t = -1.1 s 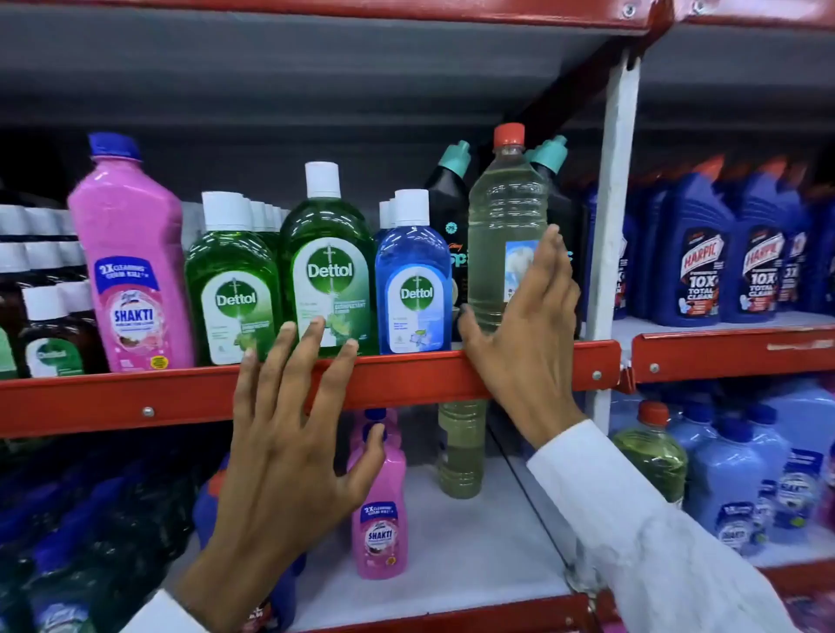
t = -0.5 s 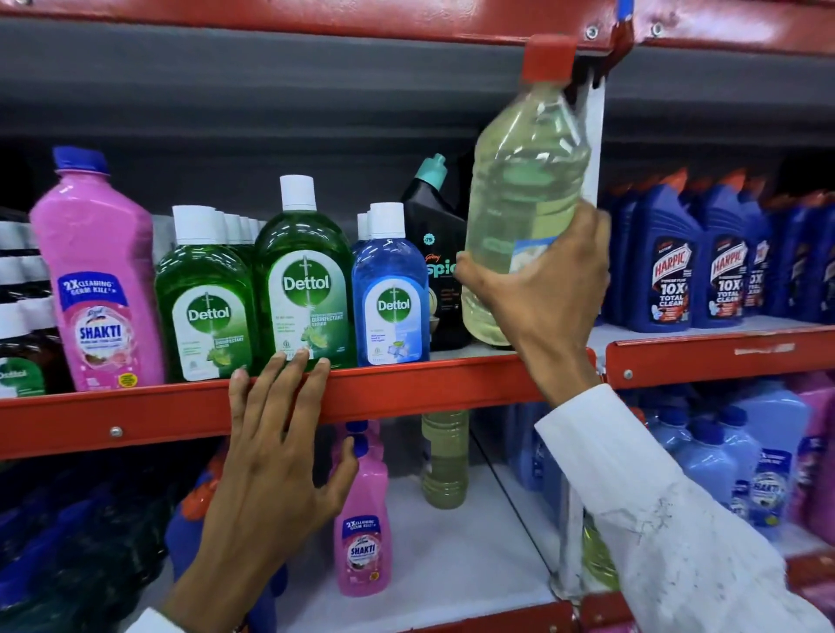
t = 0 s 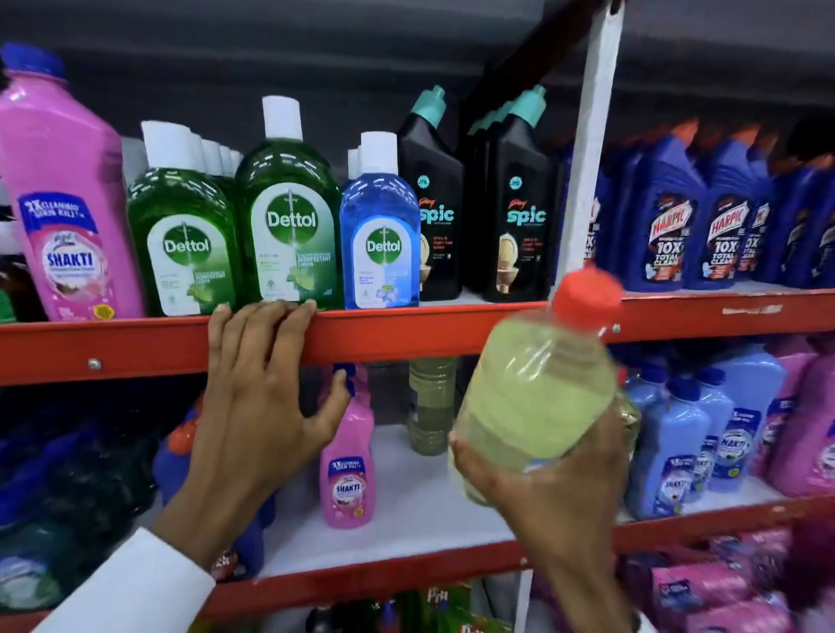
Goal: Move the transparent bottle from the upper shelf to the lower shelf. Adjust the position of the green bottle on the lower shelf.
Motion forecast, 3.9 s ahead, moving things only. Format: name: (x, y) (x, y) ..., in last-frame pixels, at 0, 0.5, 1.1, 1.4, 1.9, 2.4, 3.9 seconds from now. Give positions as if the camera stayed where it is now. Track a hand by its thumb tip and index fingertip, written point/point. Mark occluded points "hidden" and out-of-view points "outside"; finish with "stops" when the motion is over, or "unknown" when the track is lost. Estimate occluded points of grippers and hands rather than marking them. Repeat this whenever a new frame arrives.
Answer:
transparent bottle of pale liquid with red cap: (538, 392) (456, 434) (446, 419) (440, 414) stops
clear yellow-green bottle with red cap: (628, 428) (628, 428) (628, 428) (628, 428) (605, 442) (640, 436) (424, 463)
left hand: (334, 370)/(300, 307) (318, 370)/(301, 309) (319, 369)/(302, 309) (331, 368)/(302, 311) (332, 365)/(299, 308) (335, 369)/(305, 309) (187, 382)/(157, 322)
right hand: (452, 448)/(543, 368) (416, 458)/(471, 421) (414, 438)/(464, 404) (470, 463)/(502, 426) (560, 468)/(612, 449) (564, 451)/(654, 443) (289, 323)/(315, 256)

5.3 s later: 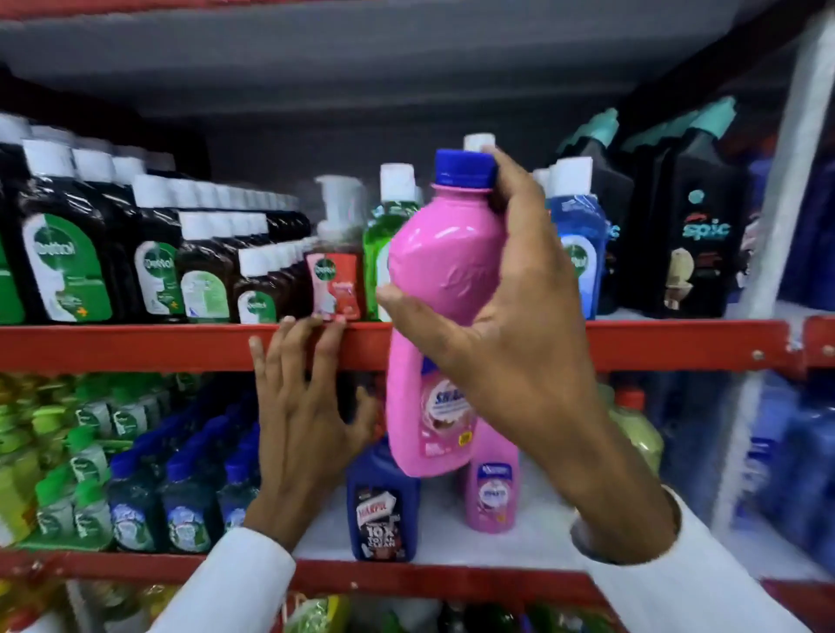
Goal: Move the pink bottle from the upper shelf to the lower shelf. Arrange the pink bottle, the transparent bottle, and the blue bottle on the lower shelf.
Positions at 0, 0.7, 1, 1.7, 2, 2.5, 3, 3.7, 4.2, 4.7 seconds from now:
clear yellow-green bottle with red cap: (635, 446) (635, 446) (635, 446) (635, 446) (635, 446) (635, 446) (650, 478) (628, 477) (620, 477) (620, 477)
pink Shakti bottle with blue cap: (444, 313) (501, 483) stops
left hand: (369, 393)/(332, 322) (360, 390)/(330, 323) (365, 389)/(333, 322) (481, 546)/(465, 506) (483, 545)/(464, 515) (487, 550)/(469, 512) (619, 561)/(582, 497) (628, 553)/(588, 495) (557, 554)/(557, 533) (357, 544)/(342, 491)
right hand: (382, 296)/(481, 162) (470, 459)/(517, 412) (464, 462)/(517, 409) (523, 551)/(516, 511) (515, 549)/(513, 519) (521, 552)/(520, 516) (664, 560)/(642, 503) (659, 554)/(637, 510) (634, 556)/(623, 527) (407, 549)/(410, 500)

